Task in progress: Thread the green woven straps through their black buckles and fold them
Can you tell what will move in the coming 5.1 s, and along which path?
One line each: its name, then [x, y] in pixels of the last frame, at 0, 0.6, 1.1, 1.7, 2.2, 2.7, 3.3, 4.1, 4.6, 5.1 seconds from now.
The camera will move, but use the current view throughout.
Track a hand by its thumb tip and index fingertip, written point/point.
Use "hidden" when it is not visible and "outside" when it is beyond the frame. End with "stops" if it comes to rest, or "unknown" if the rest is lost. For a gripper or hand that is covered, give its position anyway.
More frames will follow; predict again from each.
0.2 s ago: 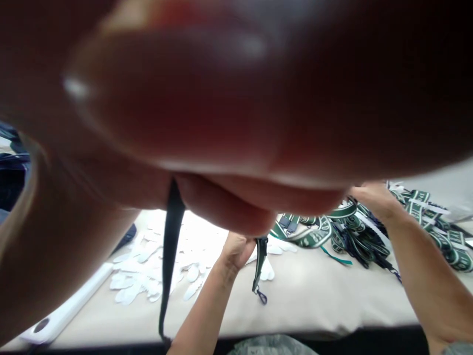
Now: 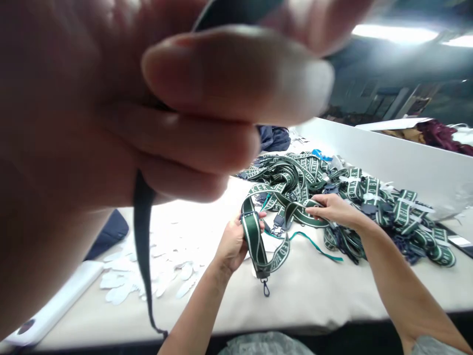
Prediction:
green lettered woven strap with buckle: [270, 217] [271, 243] [235, 213] [225, 223] [207, 218] [197, 225] [200, 221] [199, 228] [189, 220] [217, 210]
left hand: [261, 220]/[256, 209] [241, 230]/[262, 212] [209, 220]/[207, 208] [199, 227]/[205, 218] [184, 229]/[189, 230] [172, 231]/[178, 231] [177, 230]/[187, 229] [180, 232]/[189, 230] [151, 224]/[142, 230] [187, 232]/[182, 218]
right hand: [305, 211]/[316, 215] [301, 281]/[268, 198] [232, 224]/[233, 220] [215, 234]/[211, 211] [208, 233]/[206, 206] [191, 243]/[195, 213] [195, 231]/[197, 210] [190, 240]/[195, 212] [204, 235]/[195, 244] [215, 197]/[219, 208]

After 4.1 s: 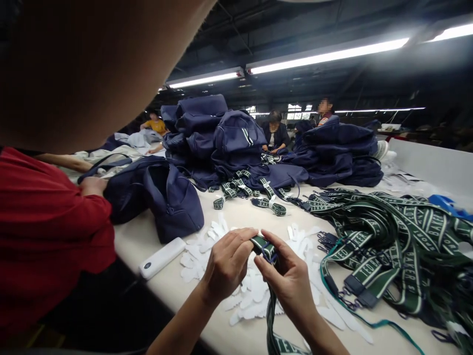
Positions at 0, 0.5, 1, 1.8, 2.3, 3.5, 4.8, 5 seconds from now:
green lettered woven strap with buckle: [266, 250] [262, 241] [284, 240] [276, 233] [269, 247] [246, 238] [257, 268] [256, 252]
left hand: [250, 247]/[259, 249] [234, 232]/[230, 235] [255, 250]/[252, 234] [241, 235]/[247, 240] [252, 241]/[250, 225] [235, 203]/[235, 207] [253, 213]/[255, 208] [243, 208]/[250, 210]
right hand: [257, 258]/[263, 233] [275, 262]/[262, 265] [286, 227]/[287, 239] [272, 238]/[282, 240] [264, 265]/[265, 257] [244, 234]/[242, 236] [245, 240]/[248, 225] [244, 259]/[253, 229]

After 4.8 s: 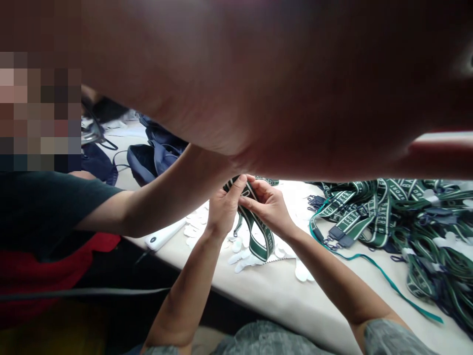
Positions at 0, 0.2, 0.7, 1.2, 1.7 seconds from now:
green lettered woven strap with buckle: [253, 222] [252, 210] [246, 206] [243, 218] [248, 223]
left hand: [246, 175]/[247, 172] [236, 173]/[243, 174] [226, 167]/[232, 174] [211, 166]/[218, 163] [215, 176]/[215, 171]
right hand: [241, 200]/[242, 189] [241, 217]/[247, 192] [246, 235]/[243, 225] [255, 224]/[237, 237] [251, 245]/[252, 244]

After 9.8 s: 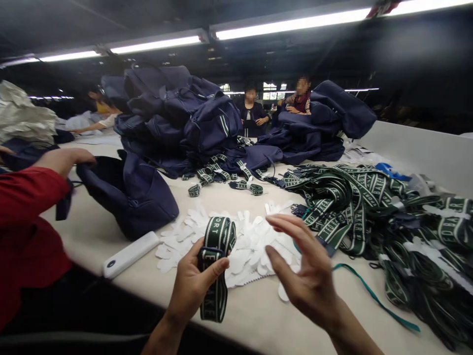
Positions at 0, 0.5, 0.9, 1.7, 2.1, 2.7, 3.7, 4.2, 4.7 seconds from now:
green lettered woven strap with buckle: [216, 262] [229, 251] [226, 256] [215, 256] [209, 270] [258, 260] [244, 285] [229, 298] [193, 287]
white power bank: [132, 254] [132, 254] [132, 254] [132, 254] [132, 254] [122, 258] [149, 265] [161, 258] [163, 246]
left hand: [230, 256]/[222, 246] [224, 262]/[234, 250] [226, 273]/[227, 243] [222, 267]/[215, 238] [216, 256]/[200, 234] [164, 240]/[163, 232] [168, 259]/[160, 248] [183, 259]/[169, 244] [176, 259]/[166, 242]
right hand: [269, 254]/[267, 218] [242, 253]/[226, 222] [247, 263]/[232, 234] [229, 235]/[225, 226] [210, 288]/[219, 238] [249, 259]/[248, 251] [233, 300]/[234, 290] [220, 328]/[218, 310] [196, 299]/[190, 287]

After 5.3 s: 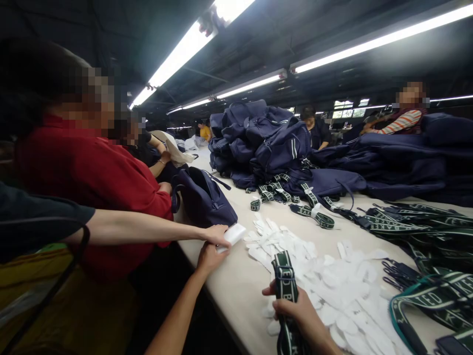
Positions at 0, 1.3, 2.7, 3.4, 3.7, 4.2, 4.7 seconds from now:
green lettered woven strap with buckle: [287, 296] [298, 296] [295, 290] outside outside [310, 322] [305, 327]
white power bank: [231, 237] [244, 228] stops
left hand: [227, 250]/[221, 237] [291, 258]/[303, 267] [301, 291]/[294, 280] outside outside [327, 347]/[325, 320] [309, 323]/[311, 313]
right hand: [276, 303]/[272, 288] [299, 288]/[292, 276] [305, 293]/[295, 276] [316, 327]/[321, 305] [338, 334]/[340, 336] [331, 265]/[328, 275] [311, 288]/[322, 297]

